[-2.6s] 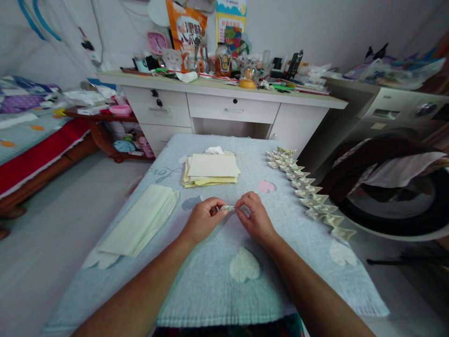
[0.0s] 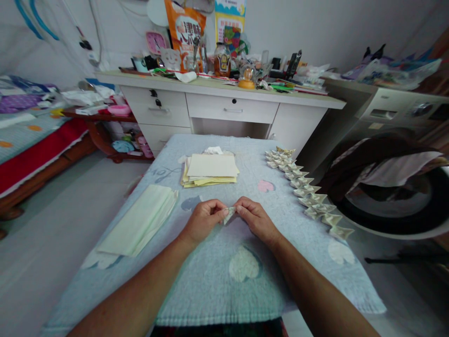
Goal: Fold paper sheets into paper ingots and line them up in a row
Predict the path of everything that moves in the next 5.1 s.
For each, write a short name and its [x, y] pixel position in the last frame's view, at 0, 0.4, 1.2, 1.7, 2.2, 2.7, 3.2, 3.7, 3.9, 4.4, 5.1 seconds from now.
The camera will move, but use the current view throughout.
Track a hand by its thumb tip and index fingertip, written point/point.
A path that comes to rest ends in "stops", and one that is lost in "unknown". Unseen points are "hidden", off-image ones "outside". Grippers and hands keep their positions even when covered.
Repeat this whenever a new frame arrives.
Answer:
left hand: [229, 211]/[226, 216] [231, 213]/[230, 216] [230, 210]/[230, 212] [229, 209]/[228, 210] [232, 213]/[230, 217] [232, 214]/[230, 217] [230, 212]/[231, 213] [235, 217]/[233, 211] [236, 218]/[232, 209] [236, 217]/[231, 207] [232, 210]/[229, 204]
right hand: [236, 208]/[235, 216] [230, 214]/[235, 218] [229, 217]/[230, 219] [228, 219]/[233, 223] [231, 211]/[238, 217] [237, 205]/[240, 214] [233, 209]/[240, 215] [233, 210]/[239, 213] [233, 211]/[238, 212] [234, 212]/[238, 211] [238, 211]/[233, 209]

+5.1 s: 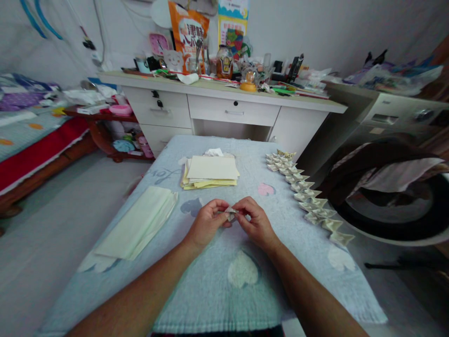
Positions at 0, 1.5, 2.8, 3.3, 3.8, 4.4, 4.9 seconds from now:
small folded cream paper: [231, 213] [232, 218] [233, 224] [231, 217] [234, 220] stops
left hand: [231, 214]/[228, 207] [235, 219]/[230, 224] [233, 219]/[229, 216] [229, 217]/[231, 214] [230, 222]/[234, 222] stops
right hand: [238, 215]/[233, 213] [235, 214]/[236, 217] [232, 218]/[235, 221] [237, 221]/[236, 217] [240, 222]/[235, 219] [236, 227]/[234, 221] [235, 226]/[235, 223]

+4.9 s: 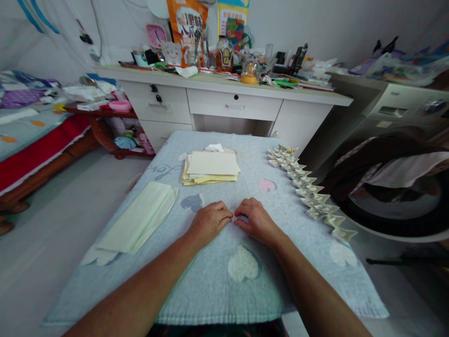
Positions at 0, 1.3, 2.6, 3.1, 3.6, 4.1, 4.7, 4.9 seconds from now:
left hand: [230, 219]/[233, 220] [230, 216]/[231, 220] [228, 215]/[228, 218] [228, 215]/[229, 219] [231, 214]/[228, 217] [230, 213]/[227, 217] [230, 215]/[229, 212] [230, 214]/[229, 212]
right hand: [235, 221]/[235, 219] [235, 219]/[232, 219] [241, 217]/[239, 214] [240, 214]/[239, 218] [239, 213]/[238, 216] [239, 212]/[239, 215] [239, 213]/[237, 210] [235, 215]/[237, 210]

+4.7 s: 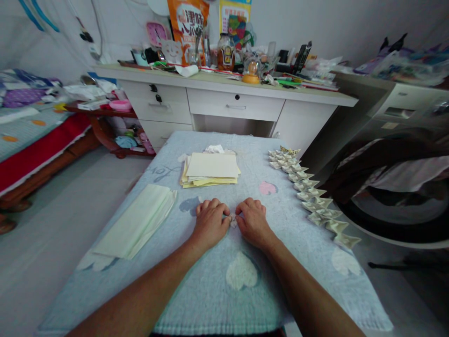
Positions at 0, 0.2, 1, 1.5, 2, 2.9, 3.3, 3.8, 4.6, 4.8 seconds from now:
right hand: [239, 217]/[237, 214] [235, 219]/[236, 214] [235, 221]/[236, 214] [234, 218]/[235, 219] [234, 217]/[235, 221] [234, 215]/[238, 222] [232, 217]/[237, 223] [230, 221]/[239, 230] [234, 217]/[240, 229] [232, 218]/[237, 226]

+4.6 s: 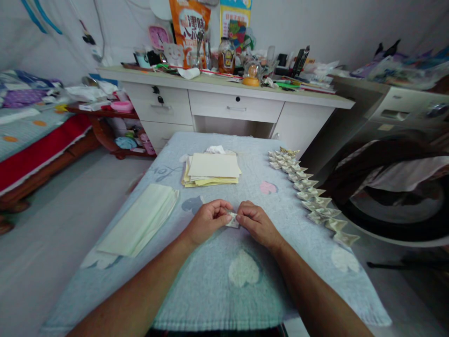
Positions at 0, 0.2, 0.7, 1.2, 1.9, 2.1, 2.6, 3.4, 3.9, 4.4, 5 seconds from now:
small folded cream paper: [233, 220] [232, 218] [235, 219] [237, 212] [233, 215] [235, 218] [234, 223] [234, 224] [234, 223] [233, 222] [234, 218]
left hand: [233, 217]/[232, 214] [232, 216]/[230, 217] [233, 218]/[230, 220] [232, 212]/[230, 214] [230, 217]/[233, 216] [229, 218]/[232, 218] [228, 225]/[231, 226] [232, 223]/[231, 226] [231, 223]/[231, 226] [231, 222]/[231, 226] [229, 218]/[229, 222]
right hand: [236, 216]/[242, 227] [234, 216]/[239, 225] [230, 222]/[234, 227] [231, 217]/[238, 219] [239, 219]/[235, 218] [241, 219]/[235, 219] [240, 225]/[236, 224] [240, 223]/[238, 225] [239, 222]/[239, 228] [235, 221]/[236, 225] [237, 218]/[238, 221]

